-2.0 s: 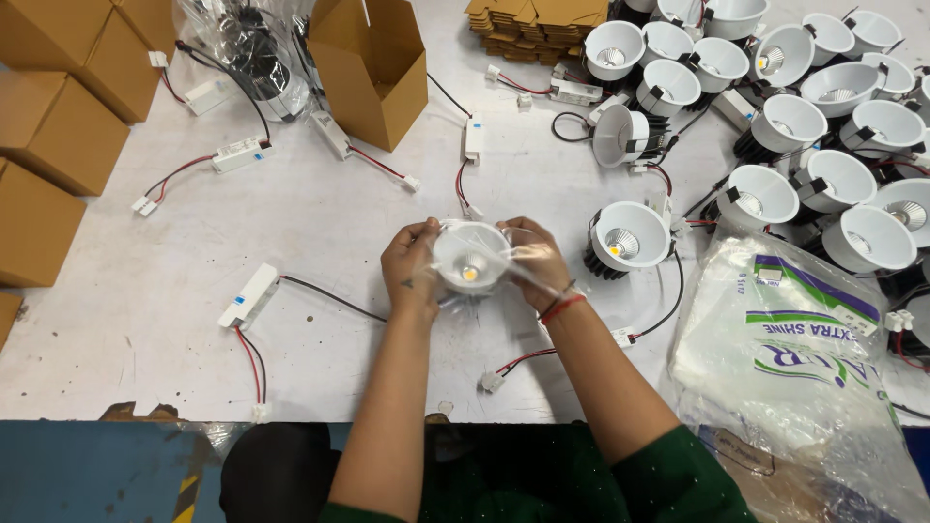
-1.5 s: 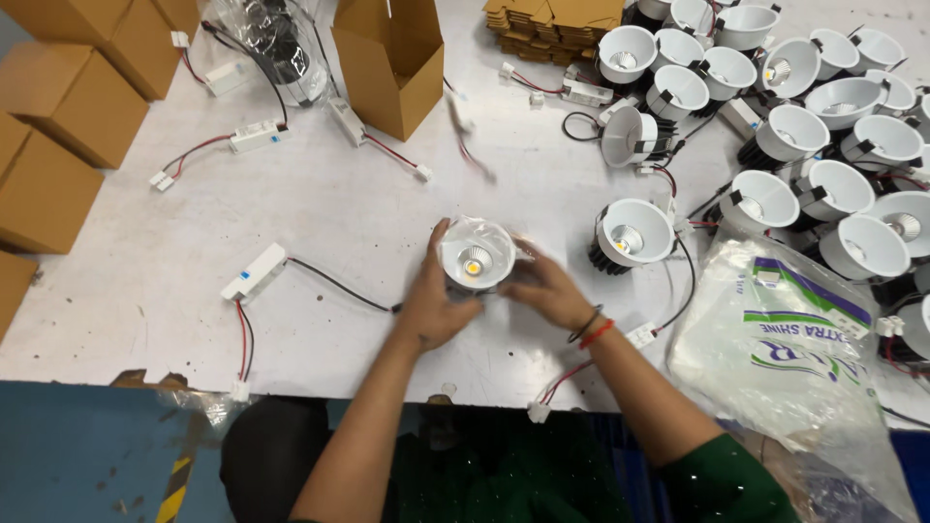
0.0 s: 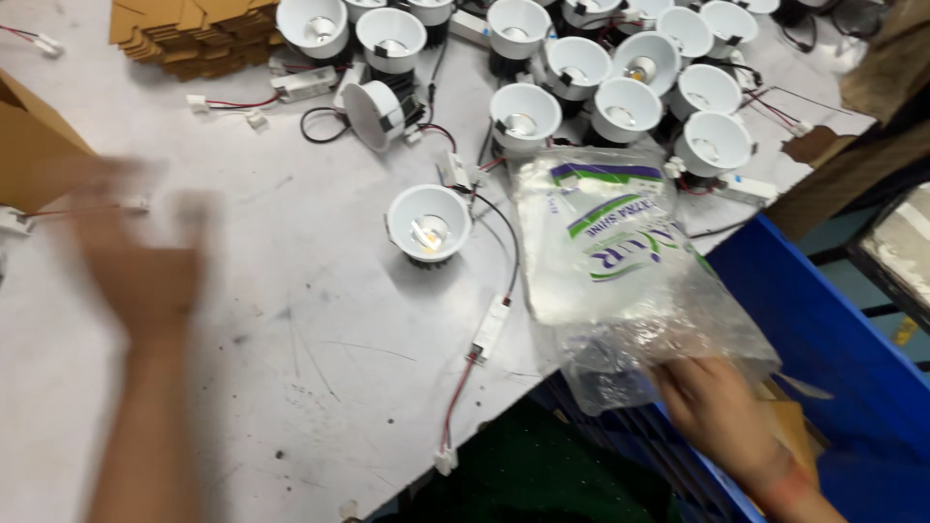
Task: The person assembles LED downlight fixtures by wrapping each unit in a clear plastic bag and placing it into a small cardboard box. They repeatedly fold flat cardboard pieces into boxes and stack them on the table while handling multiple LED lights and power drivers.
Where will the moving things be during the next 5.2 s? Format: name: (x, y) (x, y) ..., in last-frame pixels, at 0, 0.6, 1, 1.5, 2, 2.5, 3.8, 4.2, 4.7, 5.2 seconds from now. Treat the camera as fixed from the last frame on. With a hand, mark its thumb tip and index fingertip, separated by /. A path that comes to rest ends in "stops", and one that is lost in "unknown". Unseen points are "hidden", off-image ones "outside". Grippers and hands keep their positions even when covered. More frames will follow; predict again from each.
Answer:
white LED downlight with wired driver: (429, 225) (345, 342) (274, 405) stops
clear plastic bag: hidden hidden (554, 514) (520, 482) outside outside outside outside (403, 506) (335, 374)
clear plastic bag: hidden hidden hidden outside outside outside outside outside outside (346, 463)
right hand: (648, 379)/(649, 354) (638, 324)/(627, 307) outside/(561, 506) (562, 441)/(567, 458) (448, 512)/(461, 506) (438, 505)/(458, 500) (449, 521)/(470, 486) (399, 406)/(365, 391) (439, 388)/(438, 390) (321, 282)/(320, 282)

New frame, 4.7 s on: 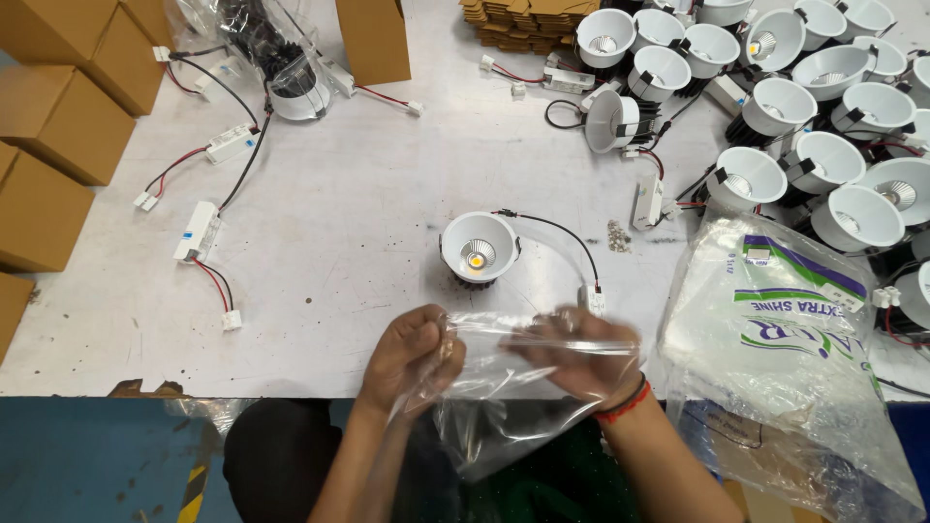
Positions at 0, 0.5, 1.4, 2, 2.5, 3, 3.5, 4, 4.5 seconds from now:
white LED downlight with wired driver: (478, 248) (478, 248) (455, 225) (344, 115) (283, 103) stops
white LED downlight with wired driver: (616, 121) (616, 121) (616, 121) (616, 121) (604, 141) (493, 274) (470, 273) stops
clear plastic bag: (509, 385) (484, 283) (451, 225) (350, 124) (283, 91) stops
clear plastic bag: (400, 458) (456, 349) (460, 417) (395, 238) (333, 217) (326, 387) (485, 378) (471, 416) (481, 424)
left hand: (438, 318)/(448, 328) (424, 208)/(430, 213) (447, 253)/(458, 278) (321, 111)/(337, 129) (282, 114)/(271, 136) (443, 296)/(435, 291) (483, 362)/(477, 345) (477, 394)/(473, 386) (481, 355)/(489, 332)
right hand: (574, 329)/(569, 332) (510, 215)/(507, 215) (479, 239)/(486, 250) (411, 127)/(414, 117) (617, 133)/(615, 121) (508, 252)/(507, 229) (535, 344)/(534, 341) (510, 402)/(497, 391) (506, 370)/(511, 384)

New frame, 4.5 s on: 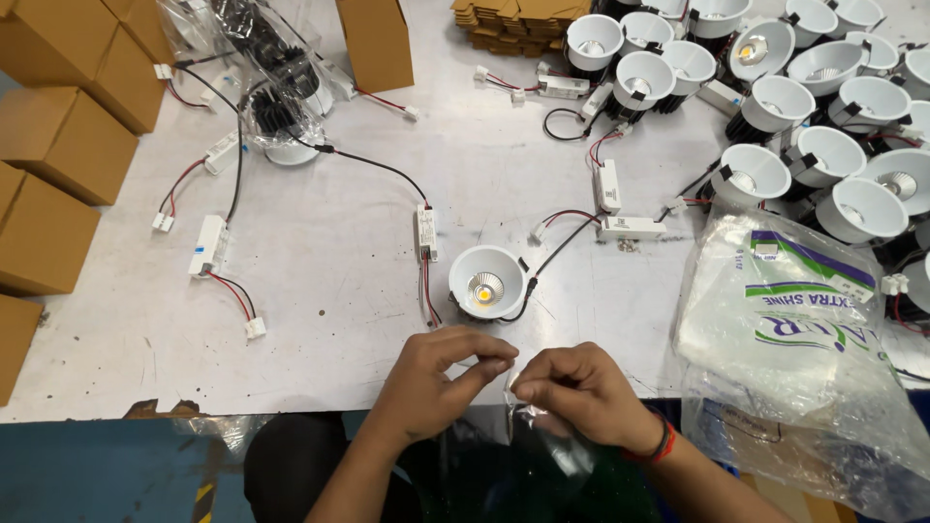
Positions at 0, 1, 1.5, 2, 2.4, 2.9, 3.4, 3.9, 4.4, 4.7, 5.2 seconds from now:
white LED downlight with wired driver: (487, 283) (487, 283) (487, 283) (487, 283) (487, 283) (487, 283) (492, 318) (489, 289) (467, 209) (349, 124) (307, 77)
clear plastic bag: (511, 443) (513, 401) (543, 399) (540, 383) (538, 373) (496, 300) (493, 313) (488, 293) (468, 204) (353, 116) (310, 70)
left hand: (508, 374)/(513, 350) (465, 349)/(473, 360) (478, 359)/(480, 357) (503, 355)/(501, 355) (461, 351)/(458, 350) (432, 273)/(435, 270) (448, 336)/(444, 300) (432, 303)/(430, 304) (465, 241)/(450, 219) (359, 155)/(356, 141) (360, 140)/(333, 101)
right hand: (530, 386)/(536, 400) (577, 322)/(569, 316) (532, 432)/(511, 413) (521, 400)/(501, 393) (534, 317)/(530, 317) (510, 266)/(504, 265) (514, 320)/(514, 293) (506, 298)/(512, 316) (457, 189)/(460, 217) (488, 67)/(482, 69) (515, 10)/(548, 6)

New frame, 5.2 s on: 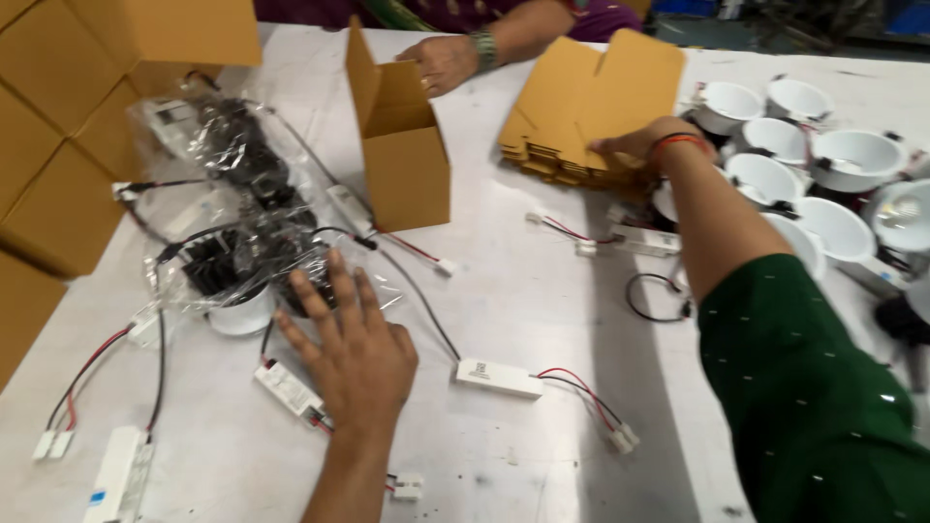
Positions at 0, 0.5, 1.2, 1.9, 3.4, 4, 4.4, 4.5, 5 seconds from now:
white LED downlight with wired driver: (317, 288) (310, 288) (333, 291) (326, 400) stops
clear plastic bag: (323, 279) (307, 277) (332, 280) (329, 387) stops
small bunch of flat cardboard blanks: hidden (617, 98) (628, 71) outside hidden hidden hidden hidden hidden
left hand: (383, 322)/(354, 271) (401, 332)/(376, 282) (404, 327)/(389, 290) outside outside outside outside outside outside
right hand: (590, 147)/(627, 141) (617, 134)/(646, 134) (679, 72)/(676, 74) outside outside outside unknown

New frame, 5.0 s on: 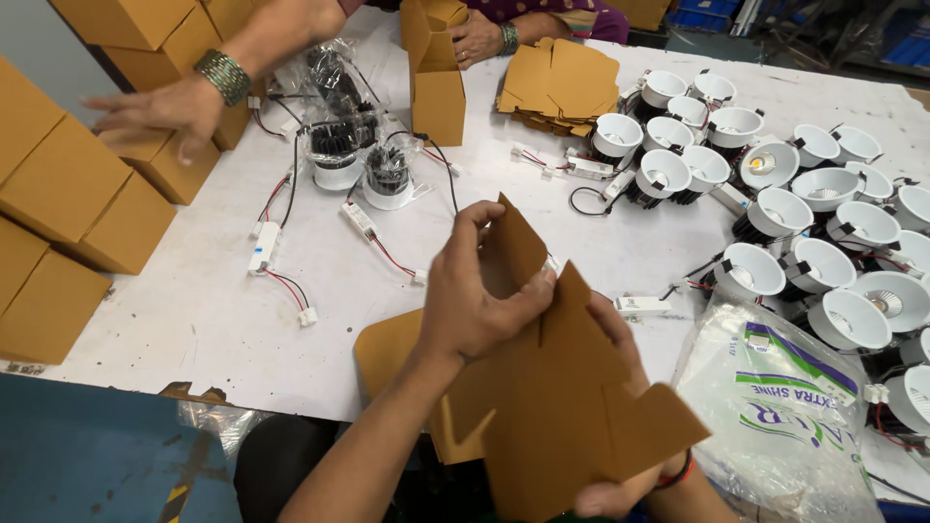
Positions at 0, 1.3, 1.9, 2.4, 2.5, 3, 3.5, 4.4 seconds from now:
brown folding cardboard box: (567, 378) (524, 369) (479, 383) (456, 382) (459, 385) (465, 375) (479, 392) (519, 357)
left hand: (547, 279)/(499, 217) (483, 268)/(458, 206) (469, 295)/(470, 236) (454, 305)/(480, 259) (454, 303)/(481, 259) (495, 371)/(507, 325) (469, 413)/(457, 395) (527, 332)/(521, 228)
right hand: (585, 490)/(588, 299) (586, 489)/(540, 289) outside/(495, 380) (480, 433)/(476, 355) (481, 408)/(487, 369) (494, 368)/(490, 349) (512, 391)/(505, 373) (568, 345)/(556, 336)

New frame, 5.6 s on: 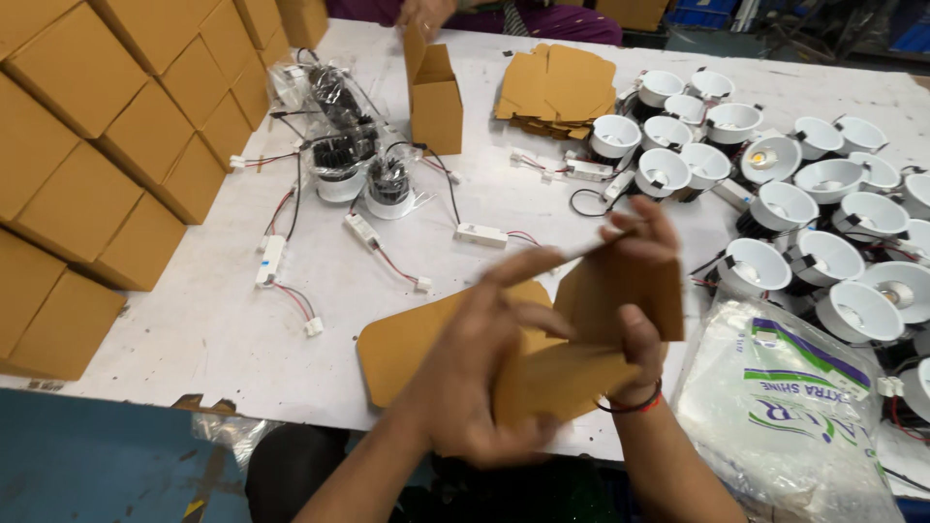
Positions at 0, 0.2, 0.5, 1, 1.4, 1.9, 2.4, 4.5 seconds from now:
brown folding cardboard box: (589, 334) (527, 316) (533, 291) (515, 336) (509, 343) (508, 342) (513, 336) hidden
left hand: (544, 411)/(536, 326) (523, 340)/(476, 285) (506, 301)/(464, 249) (463, 351)/(454, 322) (501, 352)/(497, 328) (491, 332)/(489, 322) (517, 380)/(493, 333) (441, 292)/(421, 260)
right hand: (622, 331)/(627, 254) (571, 361)/(575, 266) (552, 308)/(575, 248) (622, 353)/(569, 329) (551, 322)/(548, 319) (526, 288)/(547, 293) (528, 334)/(552, 292) unknown

